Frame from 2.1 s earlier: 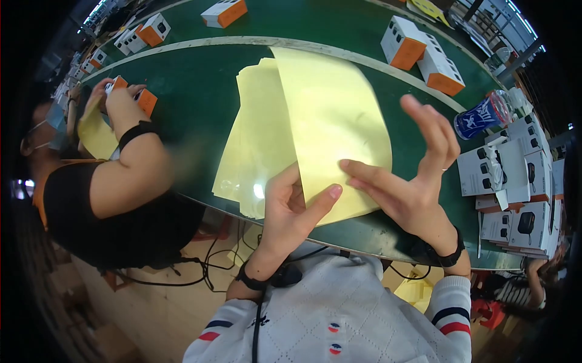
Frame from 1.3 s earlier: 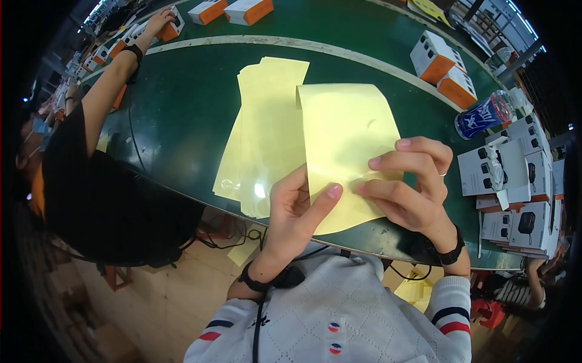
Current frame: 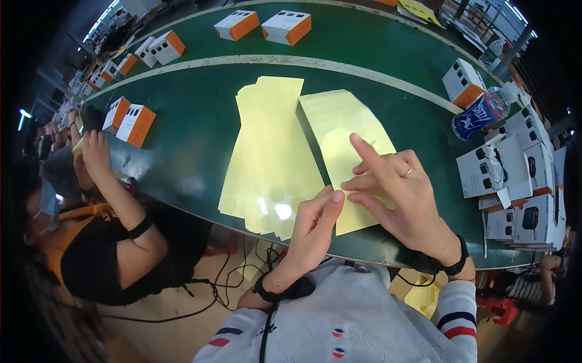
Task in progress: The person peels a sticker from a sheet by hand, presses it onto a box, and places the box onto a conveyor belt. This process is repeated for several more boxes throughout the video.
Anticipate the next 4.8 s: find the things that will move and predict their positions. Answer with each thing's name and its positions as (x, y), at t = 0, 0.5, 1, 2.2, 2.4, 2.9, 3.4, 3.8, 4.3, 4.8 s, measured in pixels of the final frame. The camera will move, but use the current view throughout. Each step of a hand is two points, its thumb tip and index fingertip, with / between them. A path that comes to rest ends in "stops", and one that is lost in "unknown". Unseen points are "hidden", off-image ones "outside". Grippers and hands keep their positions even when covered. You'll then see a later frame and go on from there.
yellow sticker sheet: (353, 154) (359, 153) (354, 156) (384, 189) (373, 186) (331, 164) stops
clear round sticker: hidden hidden hidden hidden (439, 215) (460, 257) (484, 207) (515, 169) (454, 85) (338, 34)
clear round sticker: hidden hidden hidden hidden hidden (394, 283) (429, 253) (458, 222) (402, 192) (290, 136)
left hand: (338, 191)/(334, 216) (332, 188)/(345, 208) (318, 181)/(336, 208) (352, 204)/(357, 227) (350, 206)/(342, 218) unknown
right hand: (357, 200)/(351, 142) (358, 199)/(348, 170) (355, 209)/(370, 151) (368, 233)/(378, 228) (372, 253)/(423, 243) (394, 302)/(462, 248) (420, 278)/(483, 210) (456, 245)/(516, 172) (436, 210)/(459, 88) (312, 143)/(324, 53)

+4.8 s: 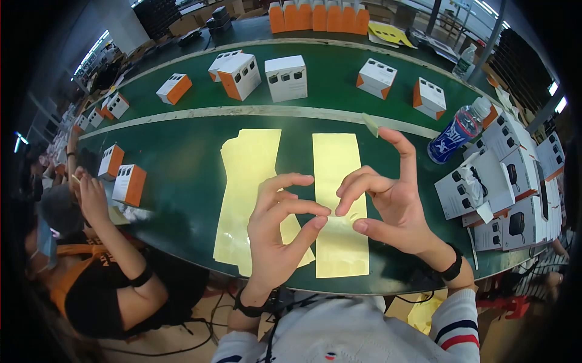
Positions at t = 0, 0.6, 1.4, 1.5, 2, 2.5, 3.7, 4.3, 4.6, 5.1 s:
white and orange box: (240, 76) (240, 76) (240, 76) (240, 76) (240, 76) (240, 76) (128, 218) (110, 225) (97, 211) (86, 207)
clear round sticker: (370, 124) (294, 33) (275, 56) (279, 50) (268, 45) hidden hidden hidden hidden hidden
clear round sticker: (337, 219) hidden hidden hidden hidden hidden hidden (81, 185) (75, 198) (75, 203)
left hand: (323, 222)/(324, 207) (241, 208)/(252, 200) (205, 200)/(214, 199) (201, 200)/(209, 200) (184, 200)/(191, 198) (157, 202)/(163, 200) (122, 234)/(92, 193) (97, 230)/(94, 185) (99, 212)/(96, 195) (92, 211)/(88, 193)
right hand: (353, 221)/(360, 143) (287, 73)/(298, 37) (289, 69)/(276, 51) (287, 70)/(276, 56) (271, 73)/(266, 43) (268, 62)/(252, 27) (96, 213)/(93, 195) (82, 185)/(82, 181) (74, 198)/(77, 193) (76, 205)/(76, 189)

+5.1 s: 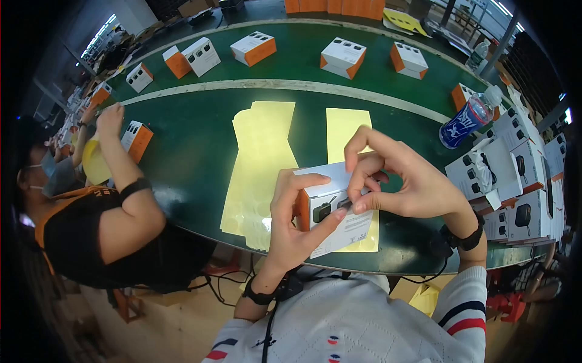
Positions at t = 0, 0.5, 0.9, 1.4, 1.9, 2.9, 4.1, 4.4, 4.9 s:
yellow sticker sheet: (342, 150) (342, 150) (342, 150) (342, 150) (342, 150) (249, 141) (218, 127) (215, 132) (221, 132)
white and orange box: (335, 209) (306, 222) (263, 214) (191, 185) (150, 166) (192, 59) stops
clear round sticker: (348, 206) (308, 189) (275, 164) (228, 177) hidden hidden hidden hidden hidden
left hand: (340, 212)/(325, 181) (320, 234)/(308, 174) (290, 230)/(276, 170) (245, 203)/(232, 171) (211, 184)/(205, 159) (173, 162)/(183, 157) (176, 153)/(191, 152) (175, 158)/(193, 160) (173, 156)/(175, 176)
right hand: (355, 208)/(356, 176) (310, 191)/(317, 135) (276, 157)/(282, 108) (237, 175)/(238, 127) (210, 190)/(197, 162) (222, 179)/(218, 132) (198, 146)/(190, 133) (187, 160)/(179, 148) (185, 163)/(177, 158)

